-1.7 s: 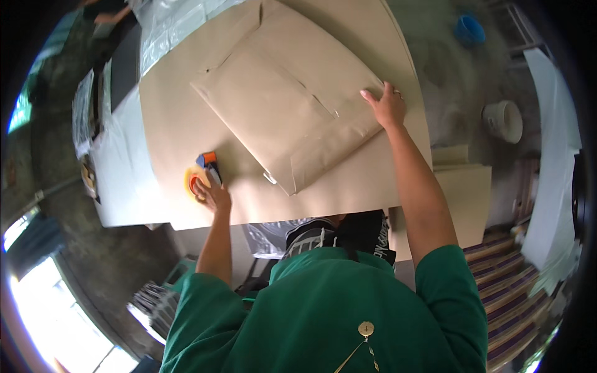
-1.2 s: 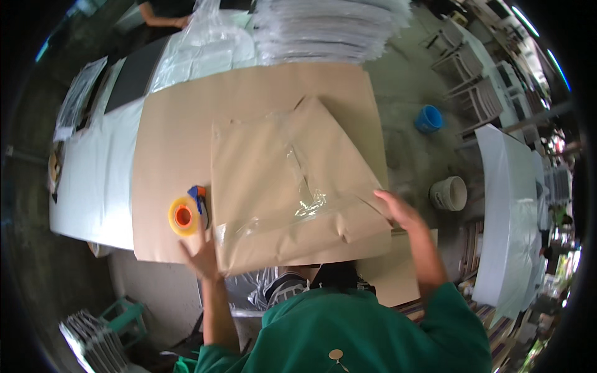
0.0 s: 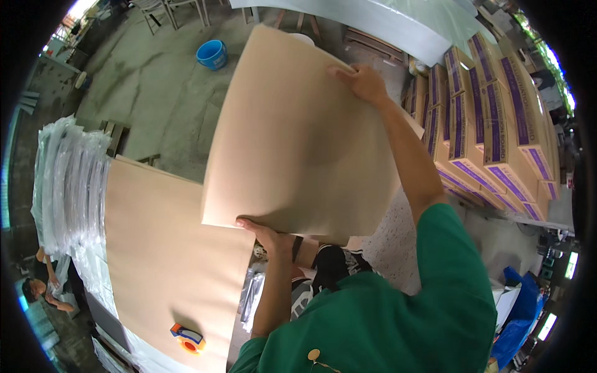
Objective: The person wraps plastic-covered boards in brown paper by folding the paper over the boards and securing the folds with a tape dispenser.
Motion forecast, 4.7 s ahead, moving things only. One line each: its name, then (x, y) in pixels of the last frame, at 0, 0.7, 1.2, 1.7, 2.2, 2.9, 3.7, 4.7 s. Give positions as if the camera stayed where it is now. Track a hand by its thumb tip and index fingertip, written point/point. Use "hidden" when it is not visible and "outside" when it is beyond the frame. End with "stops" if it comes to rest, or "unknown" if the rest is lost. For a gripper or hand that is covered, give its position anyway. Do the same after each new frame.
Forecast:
taped brown paper package: (303, 140) (308, 158) (304, 163) (308, 173) (290, 183) stops
plastic-covered bundle of dark boards: (252, 297) (252, 297) (252, 297) (252, 297) (252, 297) (281, 316) (291, 321) (141, 351)
left hand: (239, 221)/(250, 209) (287, 238)/(287, 239) (323, 217)/(314, 223) (357, 223)/(349, 226) (305, 282)/(302, 281) (327, 295)/(336, 288) (327, 305)/(339, 296) outside
right hand: (329, 73)/(345, 77) (328, 144)/(339, 127) (346, 143)/(357, 127) (354, 142)/(362, 123) (307, 249)/(290, 231) (267, 281)/(260, 268) (276, 300)/(272, 292) (142, 284)/(124, 255)

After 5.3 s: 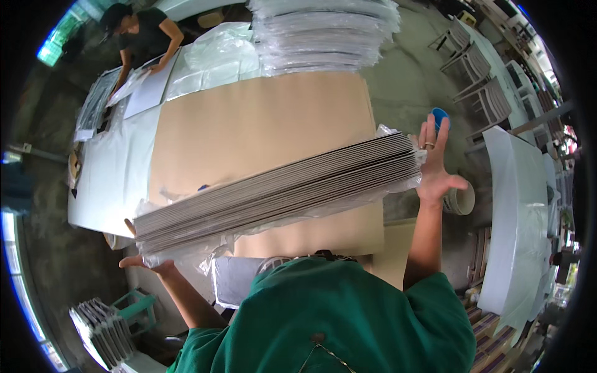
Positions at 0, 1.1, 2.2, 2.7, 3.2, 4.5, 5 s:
tape dispenser with yellow roll: (202, 187) (202, 187) (202, 187) (202, 187) (178, 193) (135, 228) (135, 228)
plastic-covered bundle of dark boards: (280, 194) (232, 168) (285, 207) (285, 153) (289, 163) (290, 169) (344, 225)
brown wrapping paper sheet: (266, 131) (266, 131) (266, 131) (266, 131) (266, 131) (132, 162) (271, 158)
left hand: (134, 282)/(131, 205) (100, 209)/(102, 162) (215, 215)/(232, 221) (230, 157)/(236, 170) (226, 206)/(211, 196) (164, 208)/(164, 208) (328, 221)/(327, 219)
right hand: (454, 187)/(429, 120) (292, 196)/(303, 90) (386, 204)/(364, 149) (340, 150)/(346, 161) (321, 151)/(335, 166) (327, 147)/(337, 162) (322, 157)/(334, 167)

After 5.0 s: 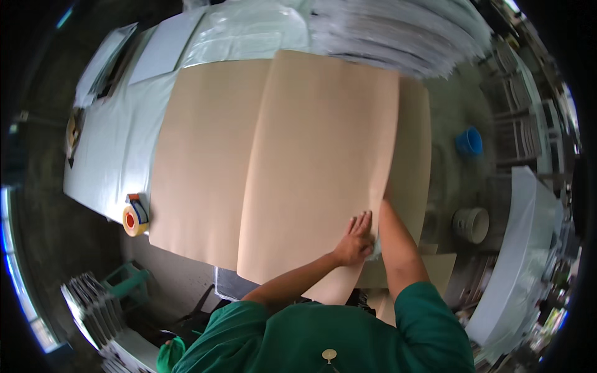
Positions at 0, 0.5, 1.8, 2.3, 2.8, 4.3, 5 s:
plastic-covered bundle of dark boards: (375, 248) (368, 235) (352, 161) (355, 165) (356, 167) (346, 174) hidden
brown wrapping paper sheet: (317, 168) (356, 178) (291, 164) (287, 155) (288, 151) (322, 178) (306, 160)
left hand: (367, 251)/(366, 248) (374, 238)/(367, 242) (279, 198)/(283, 200) (231, 119)/(230, 123) (224, 152)/(227, 145) unknown
right hand: (369, 169)/(376, 180) (370, 165)/(365, 174) (336, 161)/(347, 180) (338, 167)/(350, 187) (341, 165)/(349, 183) (414, 188)/(419, 187) (305, 181)/(303, 174)

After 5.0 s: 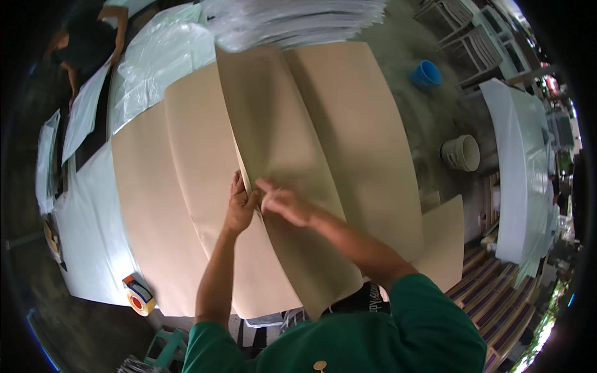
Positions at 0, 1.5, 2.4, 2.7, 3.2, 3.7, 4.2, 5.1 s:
tape dispenser with yellow roll: (139, 296) (139, 296) (139, 296) (137, 289) (112, 228) (220, 167) (300, 327) (162, 228)
brown wrapping paper sheet: (266, 182) (265, 183) (255, 183) (260, 184) (262, 182) (266, 198) (258, 194) (270, 179)
left hand: (255, 191)/(254, 180) (230, 169)/(218, 154) (252, 175)/(235, 154) (146, 264)/(137, 270) (127, 234)/(111, 223) (236, 137)/(226, 151) (315, 311)/(303, 311) (247, 285)/(233, 279)
right hand: (278, 199)/(272, 191) (260, 176)/(274, 172) (254, 181)/(265, 185) (268, 190)/(266, 191) (274, 189)/(255, 141) (264, 194)/(243, 141) (262, 195)/(230, 150) (356, 246)/(362, 232)

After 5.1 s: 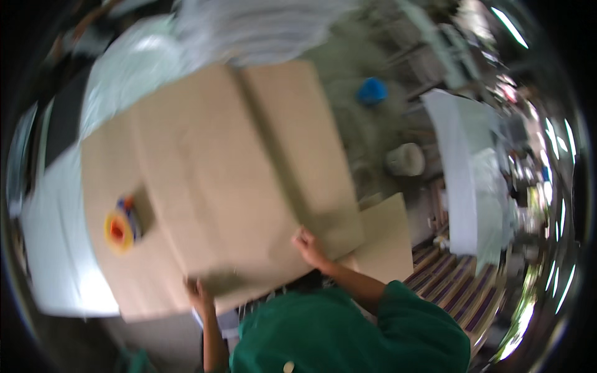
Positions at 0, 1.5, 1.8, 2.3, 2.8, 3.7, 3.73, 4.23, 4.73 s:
brown wrapping paper sheet: (219, 182) (223, 201) (223, 209) (224, 201) (218, 191) (245, 180) (244, 182) (237, 175) (241, 170)
left hand: (200, 281)/(187, 276) (207, 279)/(208, 284) (194, 266)/(201, 267) (254, 303)/(252, 305) (253, 253)/(246, 231) (254, 273)/(259, 260) (254, 274)/(258, 261) (260, 271)/(260, 255) (265, 251)/(263, 249)
right hand: (296, 241)/(303, 229) (293, 231)/(299, 234) (284, 231)/(285, 232) (286, 268)/(288, 266) (287, 234)/(286, 202) (305, 247)/(306, 254) (305, 244)/(307, 254) (304, 219)/(306, 234) (288, 218)/(300, 211)

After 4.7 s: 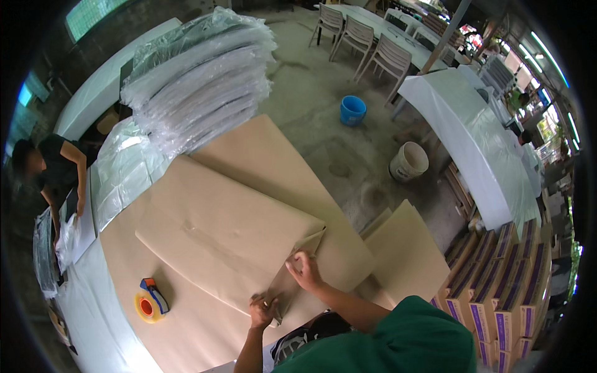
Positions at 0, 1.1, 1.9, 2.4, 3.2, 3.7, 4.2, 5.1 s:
tape dispenser with yellow roll: (151, 301) (185, 238) (234, 339) (195, 325) (169, 329) stops
brown wrapping paper sheet: (229, 235) (234, 244) (236, 247) (235, 234) (269, 229) (252, 230) (246, 233) (241, 232)
left hand: (276, 301)/(273, 299) (196, 245)/(185, 227) (253, 329)/(238, 321) (206, 328)/(193, 321) (234, 221)/(229, 209) (228, 275)/(221, 272) (253, 315)/(246, 312) (251, 310)/(257, 315)
right hand: (283, 266)/(295, 254) (284, 285)/(295, 240) (277, 285)/(295, 245) (278, 236)/(291, 207) (227, 307)/(223, 298) (292, 196)/(301, 185) (322, 243)/(325, 245) (311, 243)/(319, 242)

